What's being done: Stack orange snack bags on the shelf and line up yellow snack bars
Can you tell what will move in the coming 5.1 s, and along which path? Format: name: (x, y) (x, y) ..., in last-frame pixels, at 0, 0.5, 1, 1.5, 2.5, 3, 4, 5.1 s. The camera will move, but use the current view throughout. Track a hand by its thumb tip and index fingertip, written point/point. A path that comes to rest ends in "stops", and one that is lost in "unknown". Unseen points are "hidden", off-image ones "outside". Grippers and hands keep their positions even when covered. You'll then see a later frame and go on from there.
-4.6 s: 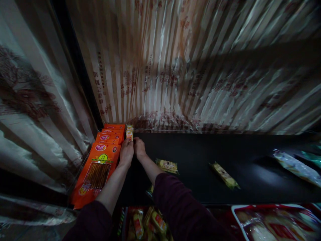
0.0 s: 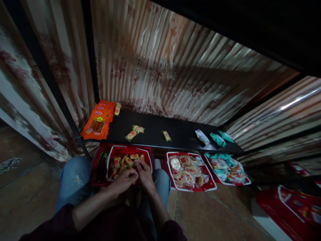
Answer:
yellow snack bar with red label: (131, 135) (131, 135) (131, 136) (131, 135) (134, 139) (136, 144) (128, 148) (135, 156)
left hand: (138, 177)/(138, 181) (139, 182)/(138, 184) (128, 144)/(131, 140) (130, 141)/(131, 136) (128, 143)/(133, 138) (128, 146)/(134, 140) (127, 143)/(127, 142) (135, 160)/(135, 158)
right hand: (137, 163)/(134, 161) (136, 167)/(133, 167) (136, 150)/(135, 145) (137, 138)/(136, 133) (139, 138)/(140, 137) (141, 145)/(141, 144) (130, 155)/(133, 152) (142, 150)/(140, 149)

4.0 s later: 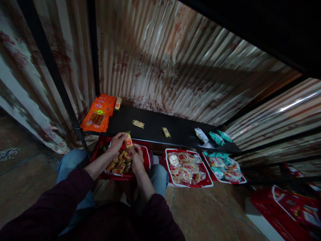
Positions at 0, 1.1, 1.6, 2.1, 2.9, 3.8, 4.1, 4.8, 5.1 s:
yellow snack bar with red label: (128, 141) (136, 149) (136, 144) (136, 142) (125, 156) (123, 155) (125, 155) (124, 150) (133, 149)
left hand: (128, 135)/(127, 135) (135, 152)/(135, 151) (136, 150)/(134, 149) (136, 145)/(134, 144) (126, 153)/(125, 151) (125, 151)/(125, 150) (127, 151)/(128, 150) (126, 146)/(126, 145) (133, 145)/(133, 145)
right hand: (130, 148)/(133, 146) (142, 143)/(141, 143) (140, 143)/(140, 142) (138, 145)/(138, 142) unknown

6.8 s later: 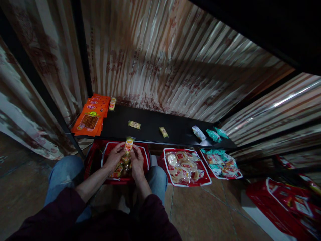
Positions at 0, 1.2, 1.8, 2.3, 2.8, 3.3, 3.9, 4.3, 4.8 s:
yellow snack bar with red label: (129, 145) (125, 138) (127, 140) (125, 140) (125, 139) (124, 139) (126, 139) stops
left hand: (127, 150)/(127, 143) (123, 145)/(123, 140) (125, 145)/(124, 141) (124, 144)/(123, 142) (123, 144)/(122, 141) (122, 142)/(122, 141) (124, 143)/(123, 141) stops
right hand: (131, 150)/(133, 145) (126, 146)/(128, 139) (127, 148)/(129, 140) (126, 148)/(128, 140) (125, 148)/(127, 140) (135, 145)/(142, 136) (128, 146)/(128, 140) stops

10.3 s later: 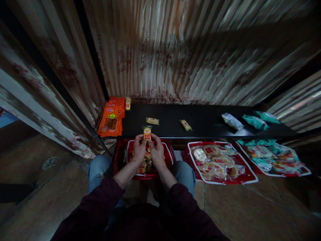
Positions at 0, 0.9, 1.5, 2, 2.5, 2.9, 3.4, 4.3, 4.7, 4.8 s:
left hand: (146, 139)/(145, 137) (145, 139)/(144, 136) (146, 139)/(145, 136) (144, 139)/(144, 136) (142, 137)/(141, 134) stops
right hand: (151, 141)/(150, 135) (150, 141)/(150, 135) (150, 141)/(150, 135) (149, 140)/(149, 134) (146, 137)/(147, 131) stops

